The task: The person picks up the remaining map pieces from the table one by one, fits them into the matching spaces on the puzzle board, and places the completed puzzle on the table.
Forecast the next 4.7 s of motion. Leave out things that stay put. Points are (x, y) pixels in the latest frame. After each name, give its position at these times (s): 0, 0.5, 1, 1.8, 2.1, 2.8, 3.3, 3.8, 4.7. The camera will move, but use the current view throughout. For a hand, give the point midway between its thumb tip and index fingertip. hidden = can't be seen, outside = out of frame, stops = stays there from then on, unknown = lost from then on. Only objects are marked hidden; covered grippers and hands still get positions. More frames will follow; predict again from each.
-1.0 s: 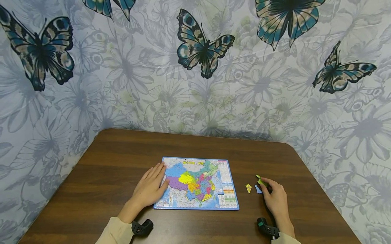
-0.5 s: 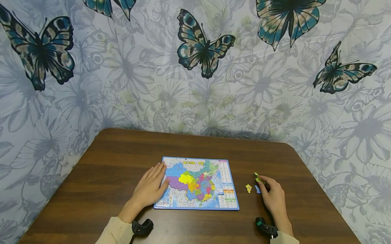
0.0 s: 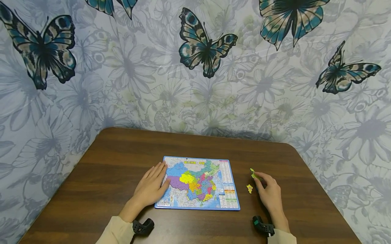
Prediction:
green map puzzle piece: (253, 174) (246, 168) (236, 165) (225, 161) (221, 160) (213, 162) stops
right hand: (256, 177) (248, 172) (239, 169) (226, 165) (222, 163) (215, 165) (213, 165) (213, 166) (212, 168)

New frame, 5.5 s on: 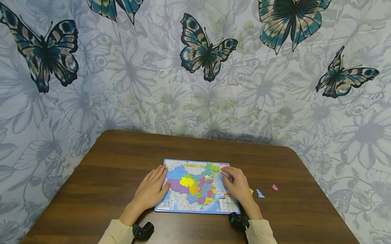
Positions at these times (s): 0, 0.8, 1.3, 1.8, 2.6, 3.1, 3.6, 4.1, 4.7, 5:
yellow map puzzle piece: (251, 192) (251, 192) (251, 192) (251, 192) (249, 191) (248, 191) (245, 187) (240, 182) (229, 177) (223, 176)
right hand: (221, 174) (234, 183) (242, 187) (248, 191) (249, 193) (249, 192) (246, 189) (241, 184) (229, 179) (222, 178)

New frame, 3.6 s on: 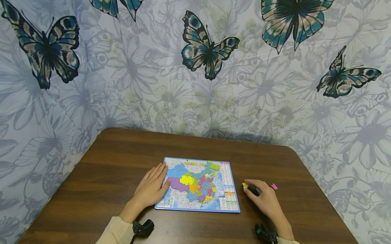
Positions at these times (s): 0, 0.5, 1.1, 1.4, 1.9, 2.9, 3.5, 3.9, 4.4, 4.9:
yellow map puzzle piece: (245, 186) (240, 181) (229, 175) (223, 174) (215, 175) (207, 177) stops
right hand: (246, 188) (241, 182) (229, 177) (222, 177) (213, 177) (205, 180) stops

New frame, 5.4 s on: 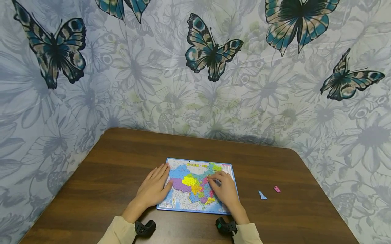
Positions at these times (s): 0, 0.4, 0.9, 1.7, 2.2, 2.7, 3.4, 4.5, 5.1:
right hand: (207, 181) (208, 181) (208, 181) (214, 181) (221, 182) (229, 184) (244, 181) (266, 182) (272, 184)

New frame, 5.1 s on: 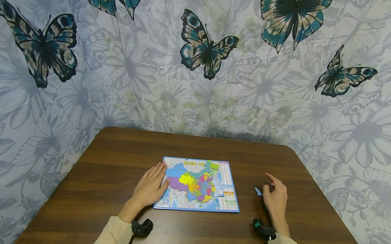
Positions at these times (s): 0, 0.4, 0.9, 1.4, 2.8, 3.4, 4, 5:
pink map puzzle piece: (273, 186) (273, 186) (272, 185) (270, 186) (267, 185) (265, 185) (262, 183) (259, 181)
right hand: (269, 181) (270, 182) (274, 185) (271, 187) (270, 184) (266, 184) (262, 182) (259, 182)

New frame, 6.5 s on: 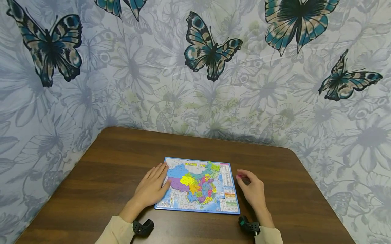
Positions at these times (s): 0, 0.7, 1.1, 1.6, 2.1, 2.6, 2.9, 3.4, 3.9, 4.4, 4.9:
pink map puzzle piece: (241, 176) (230, 173) (224, 173) (219, 173) (215, 173) (214, 174) stops
right hand: (238, 176) (228, 174) (221, 174) (215, 174) (212, 175) (211, 176) (210, 176) (210, 176) (209, 176) (210, 178) (212, 179)

